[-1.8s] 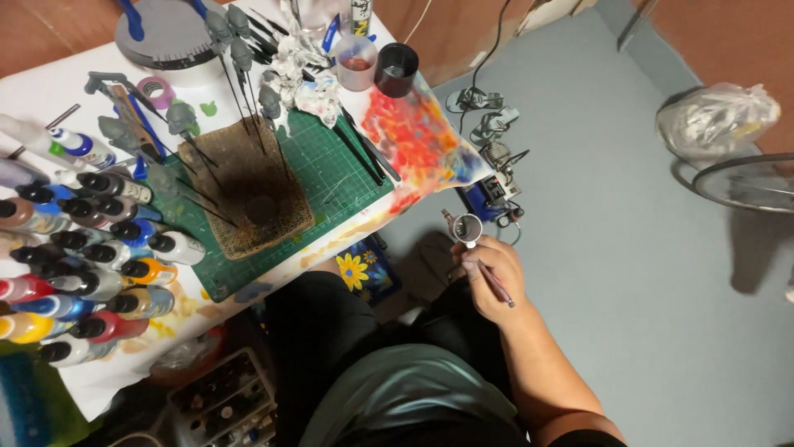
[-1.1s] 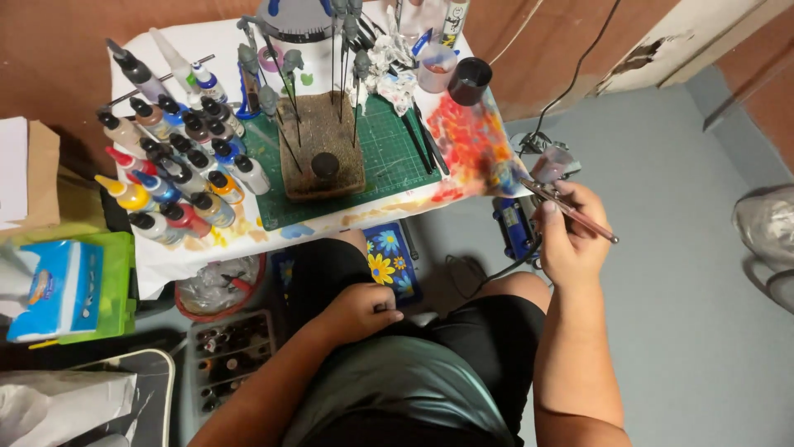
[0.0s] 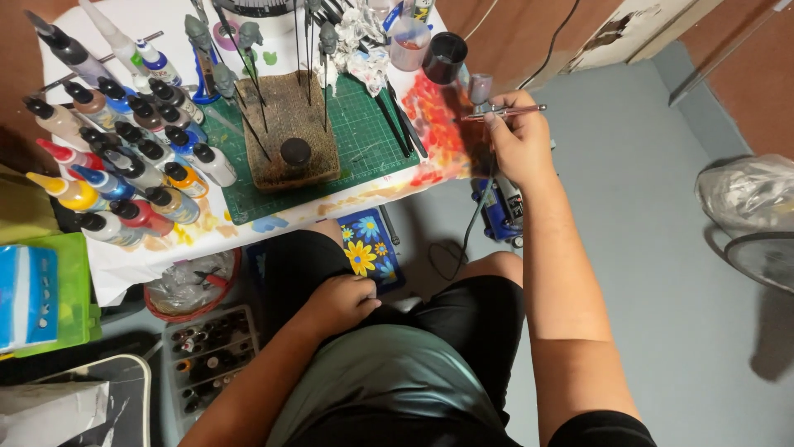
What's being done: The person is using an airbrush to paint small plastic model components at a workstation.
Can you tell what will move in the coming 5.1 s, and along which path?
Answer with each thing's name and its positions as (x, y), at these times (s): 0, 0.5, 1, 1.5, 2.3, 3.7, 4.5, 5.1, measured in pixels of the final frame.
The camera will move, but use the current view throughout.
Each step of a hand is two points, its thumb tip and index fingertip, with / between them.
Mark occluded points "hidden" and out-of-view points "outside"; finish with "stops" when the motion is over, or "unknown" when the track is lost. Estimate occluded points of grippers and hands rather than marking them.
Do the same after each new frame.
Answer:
airbrush with paint cup: (502, 112) (506, 122) (500, 123) (500, 126) (508, 168) (621, 249) (600, 236) (598, 236)
grey model part on a stick: (223, 81) (223, 81) (223, 81) (223, 81) (238, 81) (509, 173) (505, 179) (507, 179)
left hand: (377, 302)/(365, 304) (381, 305)/(369, 304) (380, 307)/(368, 306) (379, 305)/(367, 305) (259, 143)/(243, 122) (467, 188)/(471, 186) (465, 186)/(465, 190) (465, 187)/(465, 190)
right hand: (491, 116)/(491, 105) (497, 123)/(497, 111) (489, 125)/(488, 113) (488, 128)/(489, 118) (495, 166)/(501, 149) (604, 238)/(617, 221) (586, 225)/(595, 214) (583, 227)/(593, 215)

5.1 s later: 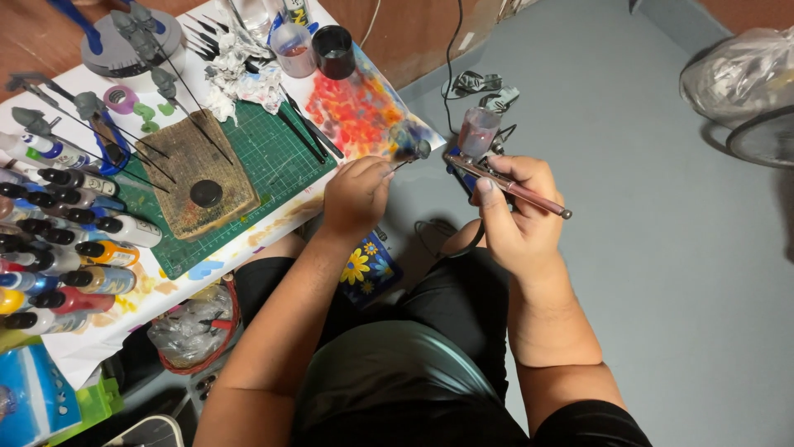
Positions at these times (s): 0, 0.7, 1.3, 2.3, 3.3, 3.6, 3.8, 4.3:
airbrush with paint cup: (504, 184) (500, 183) (500, 181) (497, 174) (484, 182) (495, 177) (500, 177) (488, 180)
grey model part on a stick: (419, 150) (418, 144) (419, 145) (411, 136) (410, 131) stops
right hand: (486, 178)/(493, 163) (485, 175)/(491, 162) (485, 175)/(492, 164) (483, 168)/(489, 156) (470, 177)/(478, 165) (481, 171)/(490, 160) (486, 170)/(495, 159) (474, 175)/(483, 165)

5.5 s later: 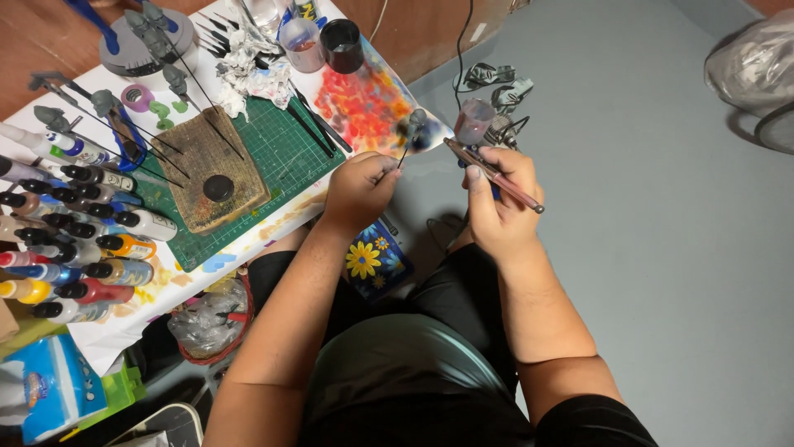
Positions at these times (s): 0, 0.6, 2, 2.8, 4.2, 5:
airbrush with paint cup: (491, 173) (485, 176) (492, 171) (481, 176) (466, 178) (480, 178)
grey model part on a stick: (417, 120) (419, 120) (419, 122) (403, 123) (406, 125) (392, 126)
left hand: (399, 172)/(401, 168) (399, 170)/(401, 165) (400, 172)/(402, 166) (414, 177)/(411, 176) (420, 179)/(417, 182) (404, 182)/(402, 184)
right hand: (477, 166)/(485, 155) (471, 170)/(480, 160) (480, 162)/(490, 152) (468, 168)/(476, 152) (452, 172)/(461, 159) (469, 171)/(480, 155)

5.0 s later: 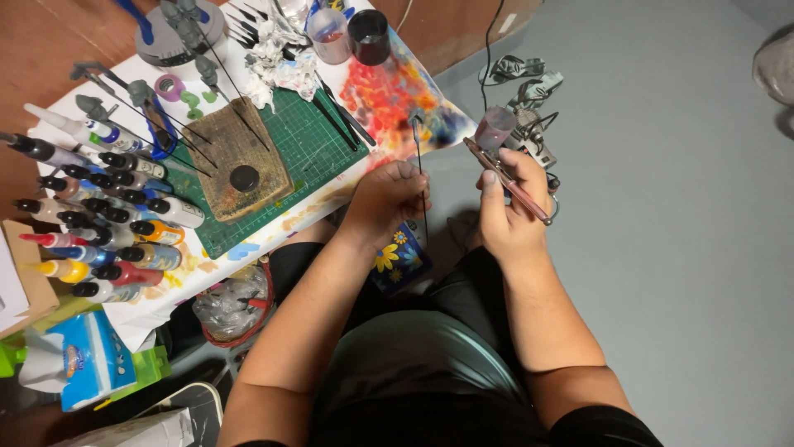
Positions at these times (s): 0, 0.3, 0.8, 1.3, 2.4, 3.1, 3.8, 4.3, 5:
airbrush with paint cup: (505, 178) (511, 184) (509, 190) (509, 190) (508, 187) (507, 187) (506, 189) (526, 185) (516, 187)
grey model part on a stick: (416, 122) (409, 123) (407, 135) (418, 151) (421, 157) (427, 158) (428, 160) (169, 163) (37, 14)
left hand: (426, 179)/(424, 180) (416, 188)/(413, 184) (401, 184)/(397, 184) (400, 196)/(394, 204) (419, 237)/(414, 228) (414, 228)/(410, 220) (416, 230)/(410, 223) (235, 197)/(230, 206) (93, 98)/(99, 89)
right hand: (494, 170)/(506, 154) (501, 176)/(511, 161) (497, 182)/(507, 167) (498, 182)/(508, 167) (499, 182)/(508, 166) (497, 182)/(508, 165) (495, 182)/(506, 167) (513, 178)/(525, 161) (504, 185)/(516, 170)

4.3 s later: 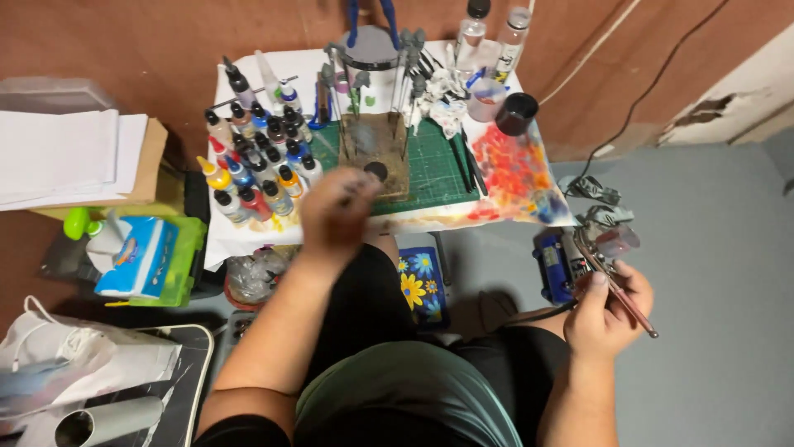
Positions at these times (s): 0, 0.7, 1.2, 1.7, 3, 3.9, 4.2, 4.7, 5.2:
airbrush with paint cup: (613, 286) (606, 283) (601, 281) (603, 283) (585, 276) (573, 280) (574, 278) (568, 284) (555, 305)
grey model part on a stick: (363, 134) outside (323, 16) (331, 17) (326, 30) stops
left hand: (384, 181)/(375, 186) (306, 64)/(318, 61) (308, 75)/(322, 74) (326, 78)/(336, 79) (326, 111)/(304, 80) (335, 126)/(341, 118) (340, 130)/(339, 119) (405, 140)/(400, 121) (401, 128)/(409, 130)
right hand: (603, 274)/(620, 265) (596, 276)/(611, 268) (590, 274)/(605, 265) (591, 275)/(606, 266) (572, 268)/(587, 259) (560, 274)/(575, 261) (561, 273)/(576, 261) (553, 278)/(566, 266) (538, 295)/(551, 292)

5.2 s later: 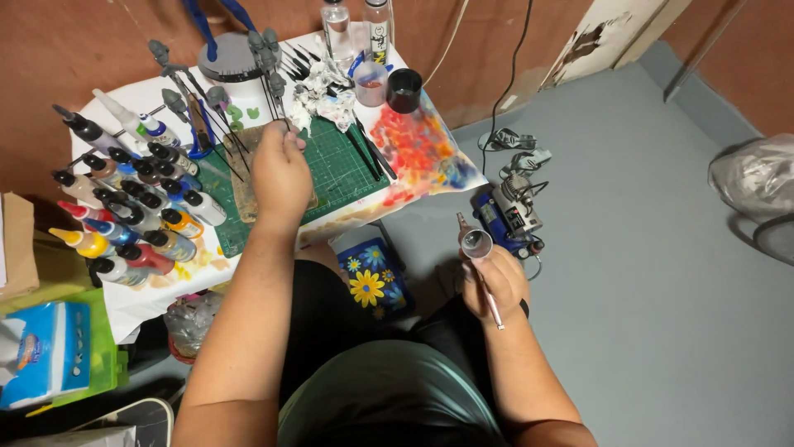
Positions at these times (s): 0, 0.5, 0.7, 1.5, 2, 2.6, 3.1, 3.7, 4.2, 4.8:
airbrush with paint cup: (479, 267) (474, 272) (469, 279) (457, 280) (447, 279) (449, 276) (456, 279) (461, 282) (502, 211) (491, 193)
grey model part on a stick: (275, 84) (275, 84) (275, 84) (261, 82) (258, 80) (273, 82) (364, 141) (380, 147) (410, 151) (424, 152)
left hand: (286, 135)/(295, 135) (280, 135)/(297, 135) (288, 136)/(300, 138) (281, 134)/(296, 138) (280, 133)/(294, 136) (290, 132)/(302, 132) (356, 194)/(360, 203) (354, 202)/(358, 198) (383, 201)/(385, 193) (389, 200)/(392, 195)
right hand: (462, 263)/(472, 256) (456, 267)/(464, 262) (450, 276)/(459, 272) (442, 288)/(439, 281) (430, 279)/(426, 279) (439, 289)/(428, 273) (437, 281)/(433, 280) (438, 278)/(444, 269) (490, 207)/(503, 188) (478, 187)/(484, 175)

